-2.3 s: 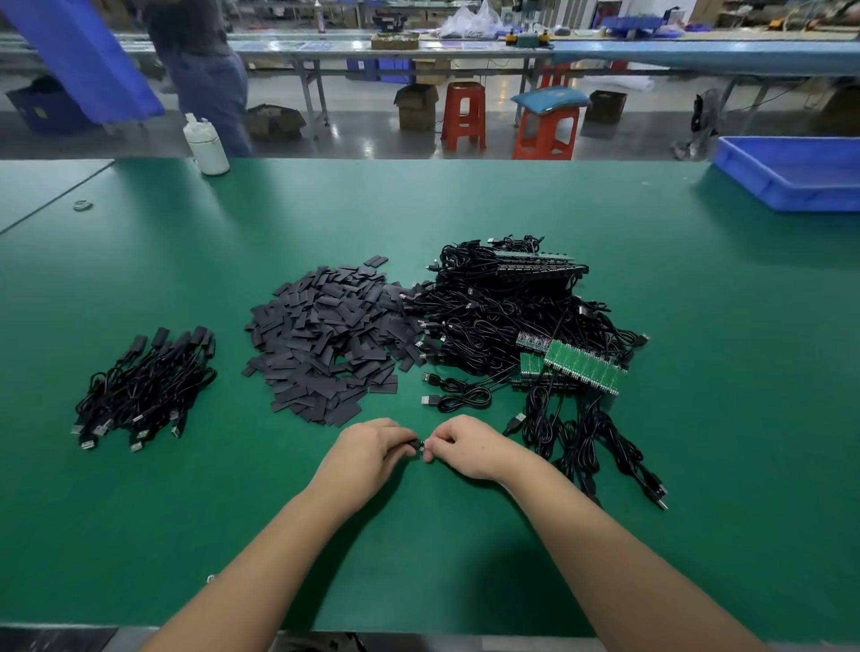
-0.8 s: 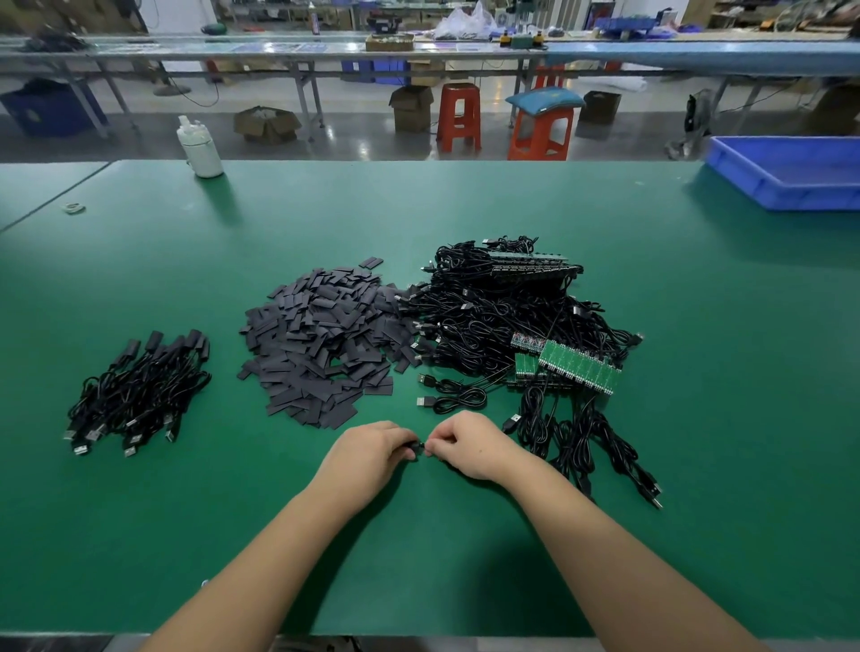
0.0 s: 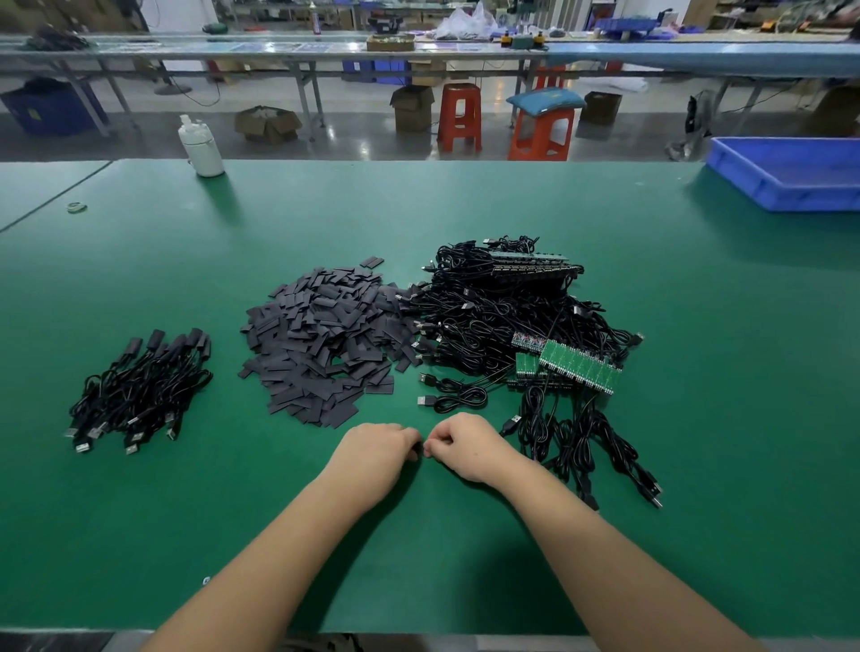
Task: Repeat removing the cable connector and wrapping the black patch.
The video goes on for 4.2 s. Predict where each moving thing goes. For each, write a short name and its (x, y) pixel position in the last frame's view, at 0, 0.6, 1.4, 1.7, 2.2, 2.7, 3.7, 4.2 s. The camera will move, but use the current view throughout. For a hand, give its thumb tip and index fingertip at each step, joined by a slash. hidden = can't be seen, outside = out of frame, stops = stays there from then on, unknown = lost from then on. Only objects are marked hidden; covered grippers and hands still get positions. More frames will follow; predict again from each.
black USB cable with small circuit board: (423, 448) (421, 441) (428, 433) (405, 430) (329, 446) (190, 389) (211, 393) (211, 393)
flat black sleeve: (417, 446) (415, 440) (407, 411) (414, 373) (291, 358) (208, 348) stops
left hand: (411, 445)/(419, 442) (412, 441)/(418, 434) (397, 409)/(406, 397) (410, 402)/(422, 401) (344, 397)/(348, 397) (204, 365)/(192, 373) (304, 347)/(312, 335) (529, 357)/(520, 345)
right hand: (429, 439)/(426, 453) (421, 437)/(417, 442) (409, 422)/(414, 440) (410, 388)/(411, 399) (427, 402)/(430, 395) (449, 430)/(449, 414) (537, 348)/(555, 320) (530, 354)/(532, 355)

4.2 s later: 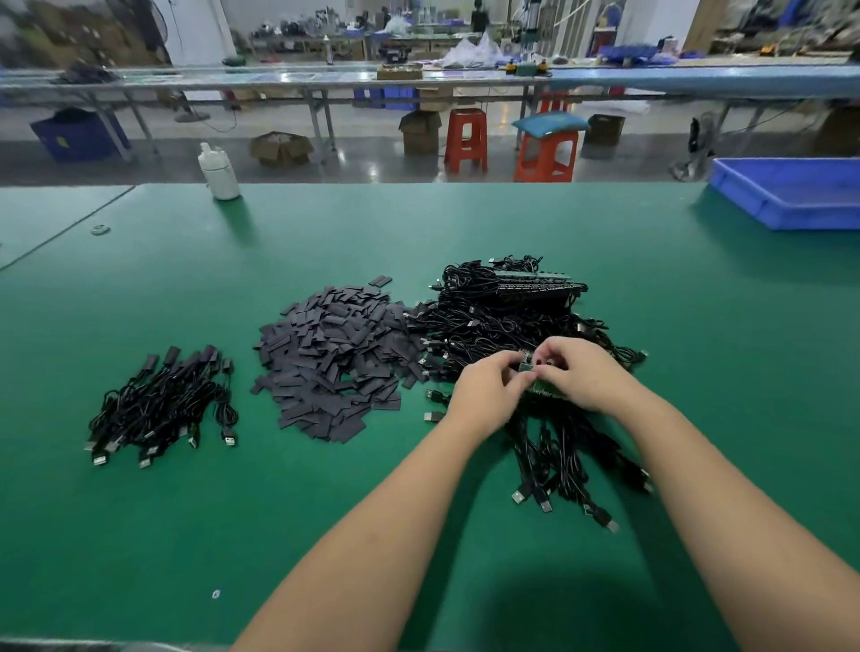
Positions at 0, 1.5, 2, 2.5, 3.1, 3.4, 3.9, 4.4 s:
black USB cable with small circuit board: (524, 423) (473, 406) (456, 421) (463, 448) (457, 483) (458, 487) (467, 488) (468, 484)
flat black sleeve: hidden hidden hidden hidden hidden (328, 398) (396, 430) (414, 446)
left hand: (533, 373)/(524, 362) (452, 354)/(451, 336) (433, 362)/(440, 385) (430, 394)/(429, 400) (313, 406)/(330, 388) (327, 396)/(333, 394) (385, 431)/(393, 427) (401, 442)/(419, 442)
right hand: (534, 371)/(536, 372) (462, 374)/(450, 379) (437, 393)/(434, 410) (430, 402)/(424, 423) (419, 431)/(420, 457) (418, 437)/(422, 463) (428, 434)/(427, 459) (433, 427)/(427, 449)

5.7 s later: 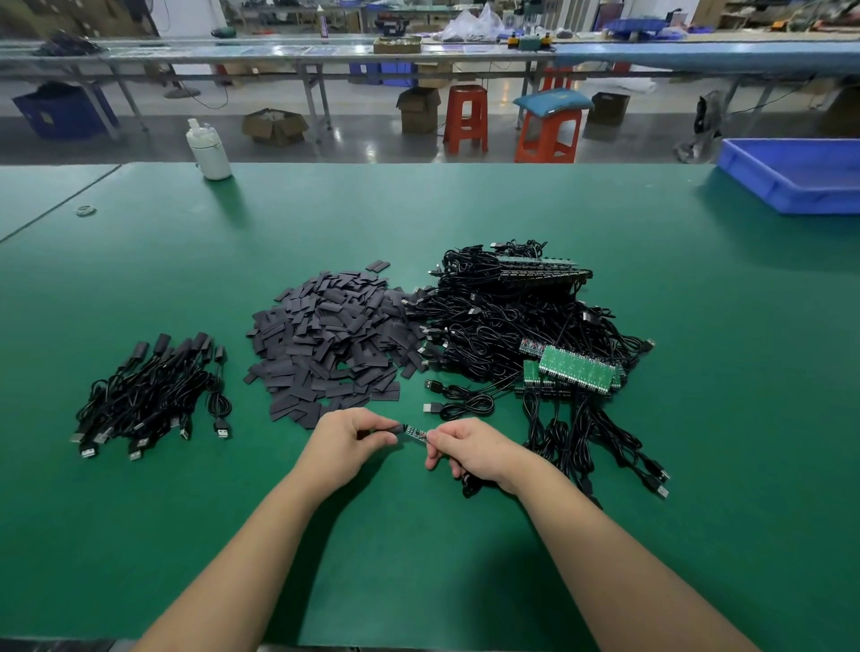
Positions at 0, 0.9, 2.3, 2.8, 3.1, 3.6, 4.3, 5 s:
black USB cable with small circuit board: (470, 481) (472, 484) (472, 482) (472, 479) (471, 480) (471, 481) (458, 478) (225, 428)
flat black sleeve: (394, 430) (397, 438) (413, 439) (412, 433) (417, 437) (425, 437) (412, 415) (235, 354)
left hand: (394, 438)/(399, 427) (398, 436)/(403, 421) (416, 443)/(424, 435) (413, 436)/(420, 425) (421, 440)/(430, 430) (413, 438)/(427, 438) (427, 421)/(424, 444) (228, 381)/(228, 387)
right hand: (428, 432)/(428, 458) (427, 440)/(431, 464) (428, 435)/(429, 459) (433, 433)/(429, 456) (432, 433)/(430, 458) (434, 433)/(428, 457) (432, 424)/(425, 446) (449, 438)/(446, 426)

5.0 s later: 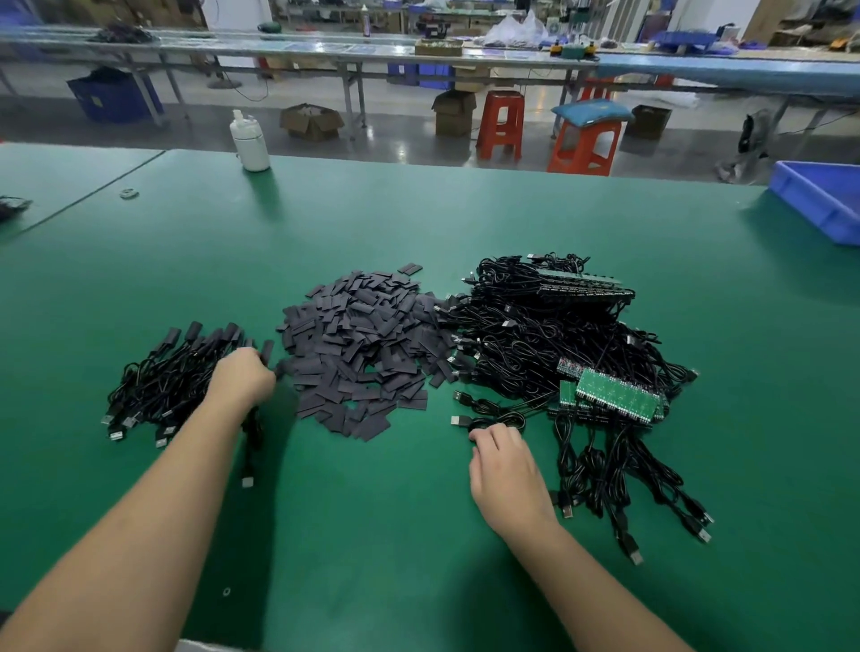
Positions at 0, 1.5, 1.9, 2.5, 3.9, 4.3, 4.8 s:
black USB cable with small circuit board: (251, 423) (230, 389) stops
black USB cable with small circuit board: hidden hidden hidden hidden (572, 476) (563, 464) (515, 443)
flat black sleeve: (266, 350) (250, 336) stops
green circuit board strip with cables: (618, 395) (618, 395) (618, 395) (642, 397) (616, 406) (622, 405) (613, 387)
left hand: (257, 376)/(256, 381) (227, 387)/(219, 352) (411, 360)/(423, 340) (524, 390)/(529, 367) (579, 407)/(583, 414) (566, 399)/(575, 401) (510, 369)/(506, 374)
right hand: (476, 454)/(473, 441) (483, 469)/(478, 450) (496, 439)/(496, 425) (605, 388)/(599, 392) (580, 394)/(580, 401) (582, 383)/(582, 388) (544, 358)/(518, 379)

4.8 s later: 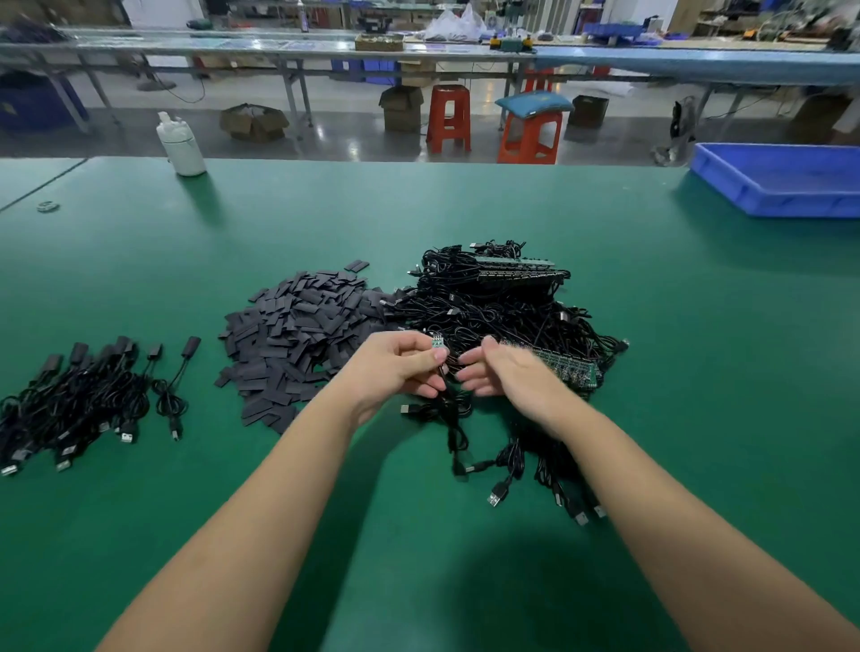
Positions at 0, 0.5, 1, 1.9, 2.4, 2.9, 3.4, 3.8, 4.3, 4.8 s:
black USB cable with small circuit board: (456, 423) (439, 456) (442, 475) (458, 478) (466, 481) stops
flat black sleeve: hidden hidden (318, 381) (374, 423) (380, 432) (386, 429) (388, 435) (397, 440) (396, 433) (402, 437)
left hand: (446, 354)/(443, 359) (417, 404)/(409, 409) (317, 389)/(317, 373) (369, 418)/(379, 412) (378, 432)/(380, 417) (383, 431)/(387, 421) (384, 434)/(396, 421) (397, 440)/(404, 428) (398, 435)/(405, 427) (405, 437)/(411, 434)
right hand: (478, 340)/(457, 363) (410, 426)/(405, 432) (413, 423)/(403, 438) (407, 429)/(402, 437) (414, 438)/(414, 455) stops

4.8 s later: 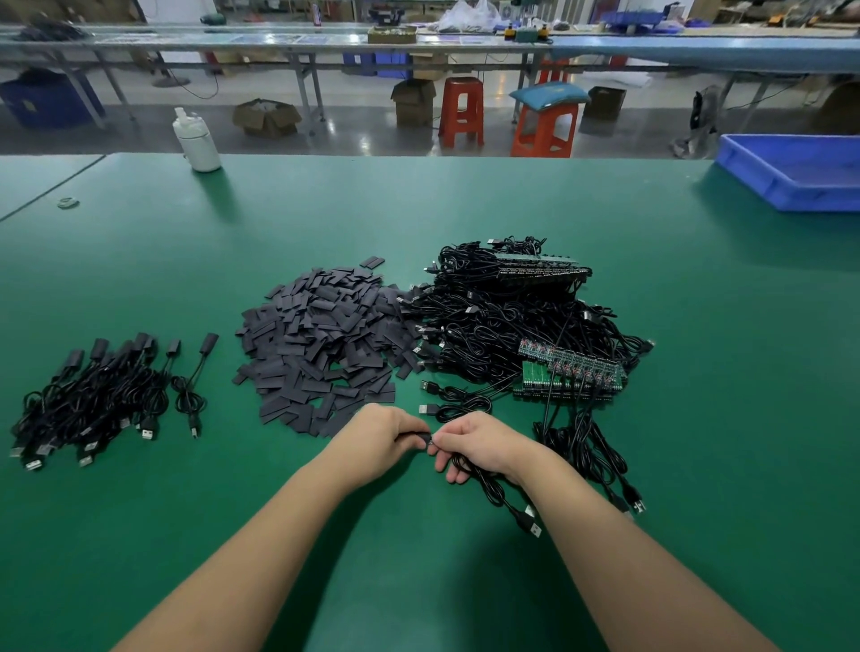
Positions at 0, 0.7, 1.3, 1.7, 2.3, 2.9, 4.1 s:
black USB cable with small circuit board: (486, 483) (483, 482) (486, 485) (486, 483) (483, 482) (483, 483) (379, 468)
flat black sleeve: (421, 437) (413, 431) (420, 436) (426, 436) (419, 435) (425, 435) (343, 405)
left hand: (423, 437)/(430, 434) (416, 433)/(424, 422) (424, 437)/(431, 431) (425, 435)/(436, 427) (417, 429)/(421, 427) (397, 445)/(419, 421) (353, 409)/(362, 416)
right hand: (434, 440)/(429, 456) (433, 435)/(430, 453) (433, 441)/(430, 456) (435, 434)/(431, 453) (435, 439)/(430, 454) (437, 437)/(432, 454) (438, 418)/(430, 431)

